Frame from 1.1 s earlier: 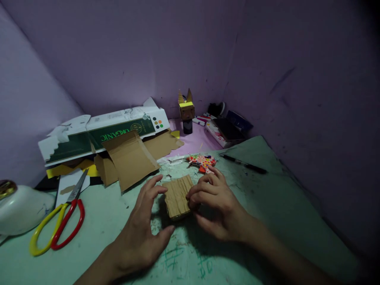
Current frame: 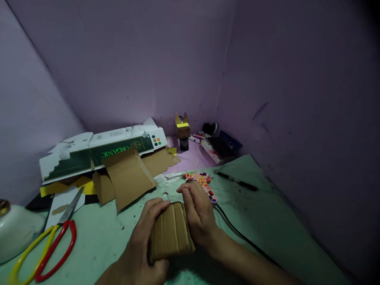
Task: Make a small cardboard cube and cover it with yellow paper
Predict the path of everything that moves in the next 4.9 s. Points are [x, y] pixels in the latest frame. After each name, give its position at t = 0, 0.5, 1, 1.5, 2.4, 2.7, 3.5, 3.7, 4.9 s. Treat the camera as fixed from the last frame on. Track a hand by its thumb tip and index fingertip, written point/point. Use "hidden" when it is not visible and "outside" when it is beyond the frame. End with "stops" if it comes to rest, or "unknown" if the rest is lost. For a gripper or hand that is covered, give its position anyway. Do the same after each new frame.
small cardboard cube: [171, 232] [178, 241] [169, 238] [173, 247] [169, 224] [160, 248] [165, 254] [164, 258] [163, 263]
left hand: [163, 250]/[170, 206] [181, 266]/[172, 215] [172, 264]/[163, 205] [176, 273]/[170, 214] [130, 195]/[129, 178] [138, 200]/[155, 193] [148, 211]/[163, 204] [147, 217]/[160, 203] [144, 221]/[158, 208]
right hand: [185, 189]/[177, 196] [187, 189]/[180, 198] [180, 215]/[173, 210] [179, 214]/[174, 216] [182, 249]/[166, 200] [175, 269]/[153, 220] [155, 242]/[160, 229] [155, 240]/[160, 230] [156, 247]/[159, 236]

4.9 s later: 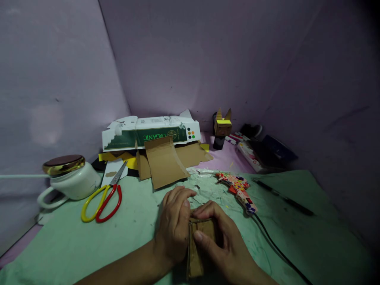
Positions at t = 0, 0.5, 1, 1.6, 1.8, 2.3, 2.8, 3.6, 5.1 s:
small cardboard cube: [202, 249] [203, 249] [207, 244] [212, 220] [216, 223] [217, 229] [219, 228] [220, 231] [206, 205]
left hand: [183, 204]/[194, 196] [186, 205]/[197, 197] [191, 197]/[200, 196] [203, 224]/[208, 209] [201, 228]/[209, 213] [199, 218]/[205, 207] [204, 210]/[206, 210] [204, 214]/[206, 217] [204, 195]/[204, 198]
right hand: [197, 231]/[199, 223] [197, 231]/[200, 223] [201, 228]/[202, 218] [218, 200]/[220, 201] [226, 202]/[224, 199] [234, 219]/[226, 211] [233, 215]/[226, 213] [234, 219]/[232, 219] [233, 249]/[216, 185]

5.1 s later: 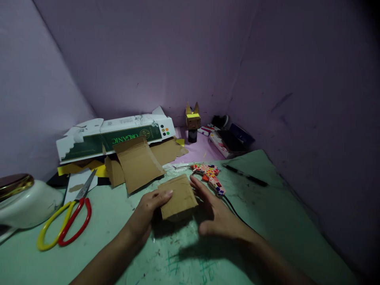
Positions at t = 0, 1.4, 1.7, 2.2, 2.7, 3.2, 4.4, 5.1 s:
small cardboard cube: [178, 199] [183, 209] [183, 210] [182, 214] [169, 201] [166, 196] [172, 198] [178, 198]
colorful patterned glue gun: [208, 174] [208, 174] [208, 174] [208, 174] [208, 174] [207, 171] [202, 151] [202, 151]
left hand: [174, 190]/[177, 192] [178, 205]/[174, 186] [174, 203]/[173, 190] [173, 203]/[169, 206] [159, 187]/[156, 191] [156, 184]/[154, 188] [163, 183]/[161, 188] [177, 201]/[173, 181]
right hand: [197, 234]/[187, 178] [190, 220]/[188, 181] [187, 218]/[186, 185] [184, 222]/[183, 186] [201, 199]/[202, 173] [210, 180]/[209, 180] [182, 203]/[182, 162] [186, 196]/[182, 177]

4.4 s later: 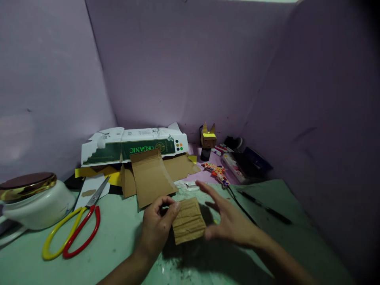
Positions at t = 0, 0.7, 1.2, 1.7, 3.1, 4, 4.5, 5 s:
small cardboard cube: [188, 221] [195, 222] [200, 241] [200, 240] [191, 212] [191, 218] [193, 215] [195, 222]
left hand: [180, 202]/[176, 207] [195, 227]/[189, 201] [193, 225]/[199, 223] [191, 226]/[190, 228] [194, 229]/[177, 196] [191, 232]/[182, 197] [183, 227]/[178, 193] [196, 247]/[189, 202]
right hand: [198, 228]/[198, 181] [208, 223]/[200, 199] [203, 228]/[207, 222] [206, 227]/[208, 223] [193, 239]/[201, 194] [199, 242]/[195, 196] [206, 226]/[200, 198] [195, 246]/[198, 202]

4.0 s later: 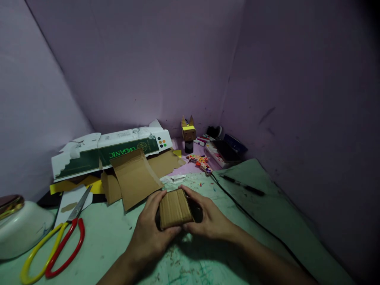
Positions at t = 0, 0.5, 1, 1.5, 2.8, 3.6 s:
small cardboard cube: [175, 210] [177, 207] [178, 213] [178, 217] [178, 207] [176, 215]
left hand: [176, 223]/[166, 193] [166, 220]/[163, 190] [179, 235]/[172, 196] [175, 241]/[172, 197] [174, 225]/[162, 188] [175, 238]/[171, 206]
right hand: [183, 230]/[177, 189] [189, 214]/[182, 190] [179, 235]/[180, 194] [180, 244]/[178, 193] [189, 251]/[187, 184] [181, 240]/[181, 192]

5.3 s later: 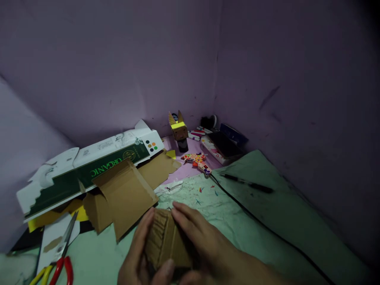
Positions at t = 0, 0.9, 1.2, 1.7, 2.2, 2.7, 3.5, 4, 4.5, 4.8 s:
small cardboard cube: [167, 241] [154, 247] [153, 251] [146, 250] [147, 246] [150, 246] [148, 246] [150, 246] [154, 244] [150, 246]
colorful patterned glue gun: [197, 162] [211, 168] [206, 207] [199, 223] [199, 223] [201, 221] [198, 227] [197, 230] [200, 218] [208, 187]
right hand: outside/[173, 205] [200, 198]/[196, 185] [203, 258]/[199, 227] [209, 254]/[197, 235] [209, 252]/[197, 237] [209, 248]/[199, 231] [208, 254]/[198, 240] [206, 255]/[195, 238] [205, 240]/[196, 231] [208, 202]/[213, 207]

